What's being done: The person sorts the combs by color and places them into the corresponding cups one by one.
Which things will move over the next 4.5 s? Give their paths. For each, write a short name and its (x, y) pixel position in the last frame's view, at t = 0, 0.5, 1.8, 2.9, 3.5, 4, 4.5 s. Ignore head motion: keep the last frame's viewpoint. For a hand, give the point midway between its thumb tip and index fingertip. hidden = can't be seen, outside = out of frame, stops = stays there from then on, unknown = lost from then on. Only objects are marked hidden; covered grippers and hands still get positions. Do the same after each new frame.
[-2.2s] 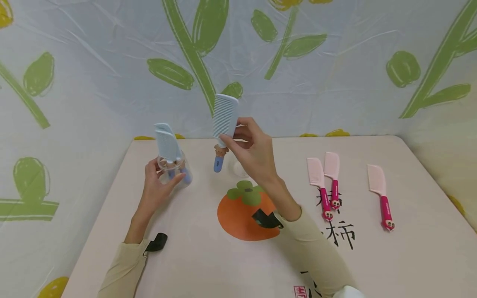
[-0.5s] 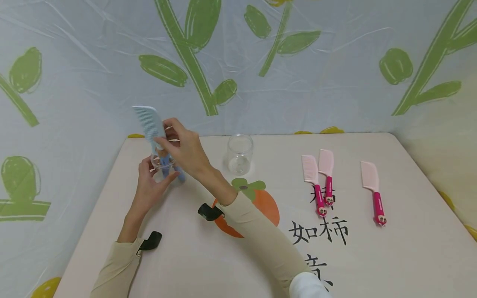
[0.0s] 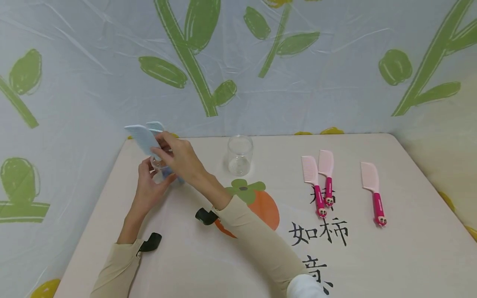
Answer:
light blue comb: (152, 150) (160, 155) (163, 159) stops
left hand: (174, 166) (174, 167) (171, 180) (209, 179) (223, 171) (234, 165) (240, 161)
right hand: (161, 148) (169, 157) (204, 168) (246, 170) (272, 168) (295, 169) (312, 169)

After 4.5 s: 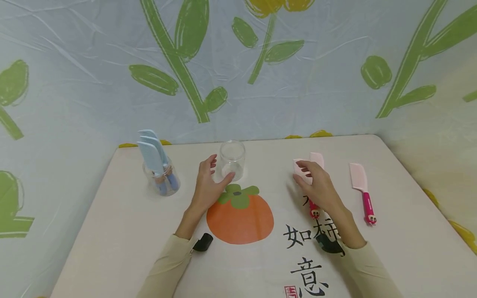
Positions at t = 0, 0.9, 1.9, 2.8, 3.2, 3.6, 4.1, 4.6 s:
pink comb with magenta handle: (306, 185) (306, 185) (302, 185) (293, 152) (286, 139) (274, 124) (262, 113) (243, 121)
right hand: (304, 171) (315, 180) (310, 181) (301, 151) (295, 140) (283, 126) (268, 116) (251, 123)

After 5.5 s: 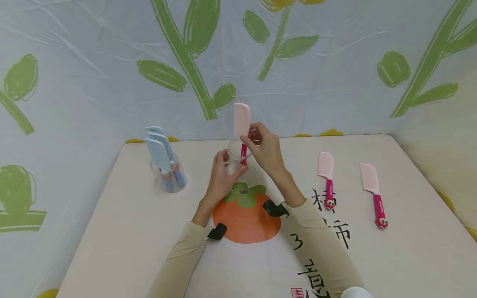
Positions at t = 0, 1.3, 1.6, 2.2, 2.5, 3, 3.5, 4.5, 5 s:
pink comb with magenta handle: (243, 137) (235, 147) stops
pink comb with magenta handle: (328, 178) (328, 178) (328, 178) (328, 178) (328, 178) (328, 178) (326, 179) (321, 172) (316, 158)
right hand: (252, 134) (280, 144) (292, 147) (316, 155) (326, 160) (336, 166) (338, 172) (332, 165) (329, 152)

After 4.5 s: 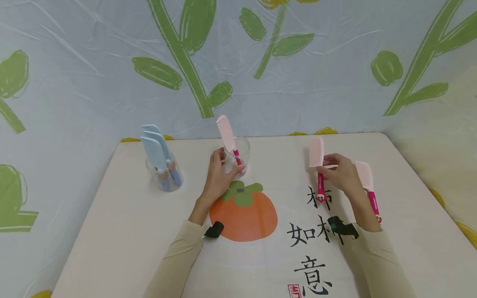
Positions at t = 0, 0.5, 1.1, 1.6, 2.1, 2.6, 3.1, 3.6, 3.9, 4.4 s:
pink comb with magenta handle: (319, 168) (315, 153) (302, 136) (290, 122) (277, 113) (266, 106) (252, 107) (243, 121) (241, 128) (239, 136)
right hand: (328, 163) (325, 150) (312, 134) (300, 123) (286, 115) (276, 108) (261, 110) (252, 123) (250, 129) (248, 137)

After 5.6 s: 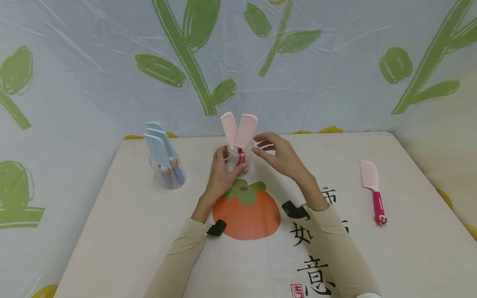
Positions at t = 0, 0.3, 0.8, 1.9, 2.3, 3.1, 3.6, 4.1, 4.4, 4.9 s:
pink comb with magenta handle: (374, 190) (374, 190) (374, 190) (374, 190) (374, 190) (374, 190) (374, 190) (371, 188) (366, 182) (358, 171)
right hand: (262, 145) (271, 145) (292, 148) (334, 156) (349, 160) (375, 171) (383, 179) (380, 178) (376, 171) (369, 161)

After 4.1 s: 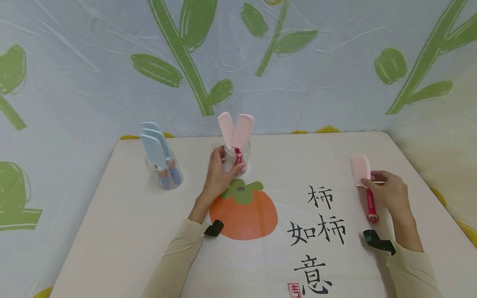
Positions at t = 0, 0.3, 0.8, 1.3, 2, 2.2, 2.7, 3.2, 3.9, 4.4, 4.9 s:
pink comb with magenta handle: (367, 187) (362, 182) (354, 171) (341, 162) (323, 145) (318, 140) (304, 132) (292, 124) (275, 113) (260, 113) (246, 120)
right hand: (376, 177) (372, 171) (365, 161) (354, 152) (336, 137) (330, 132) (315, 125) (305, 116) (288, 108) (271, 110) (256, 119)

